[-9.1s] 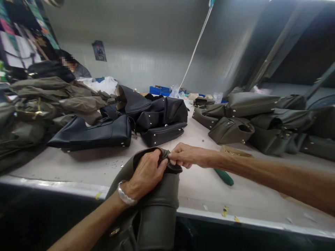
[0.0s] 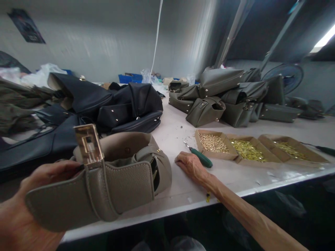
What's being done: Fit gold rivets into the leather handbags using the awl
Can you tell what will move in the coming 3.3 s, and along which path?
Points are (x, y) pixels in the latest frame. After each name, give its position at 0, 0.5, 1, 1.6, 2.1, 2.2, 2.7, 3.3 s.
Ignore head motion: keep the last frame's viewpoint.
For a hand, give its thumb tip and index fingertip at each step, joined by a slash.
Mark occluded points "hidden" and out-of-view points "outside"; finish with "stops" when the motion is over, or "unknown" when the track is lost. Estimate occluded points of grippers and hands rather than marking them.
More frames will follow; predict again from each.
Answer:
olive leather handbag with gold clasp: hidden (113, 194) (76, 223) (79, 218) (102, 207) (109, 205) (110, 194) (121, 180)
small gold rivet: hidden hidden (6, 204) (19, 194) (67, 181) (69, 182) (46, 180) (58, 189)
right hand: (178, 162)/(176, 166) (144, 128)/(147, 127) (12, 206)/(33, 204) (16, 194)/(41, 190) (63, 182)/(77, 179) (65, 185)/(78, 183) (38, 184)/(65, 182) (64, 189)/(66, 192)

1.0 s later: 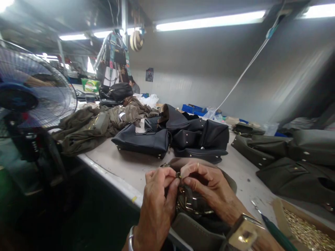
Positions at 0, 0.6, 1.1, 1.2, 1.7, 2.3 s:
olive leather handbag with gold clasp: (202, 209) (202, 207) (202, 211) (203, 213) (207, 206) (208, 200)
small gold rivet: (178, 175) (179, 173) (178, 176) (177, 177) (180, 171) (172, 178)
left hand: (176, 178)/(174, 176) (179, 175)/(178, 176) (168, 179)/(170, 169) (166, 177)/(165, 165) (168, 179)/(171, 167) (164, 166)/(168, 161)
right hand: (184, 178)/(185, 182) (182, 173)/(183, 176) (180, 176)/(181, 178) (177, 178)/(179, 181) (182, 172)/(181, 177) (175, 180)/(174, 182)

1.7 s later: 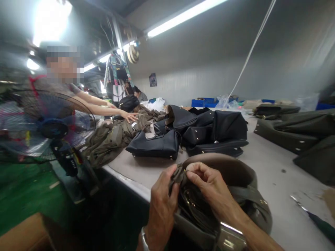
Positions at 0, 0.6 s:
small gold rivet: (185, 172) (181, 179)
left hand: (176, 180)/(178, 168) (172, 168)/(176, 163)
right hand: (187, 172)/(189, 178) (184, 181)/(184, 184)

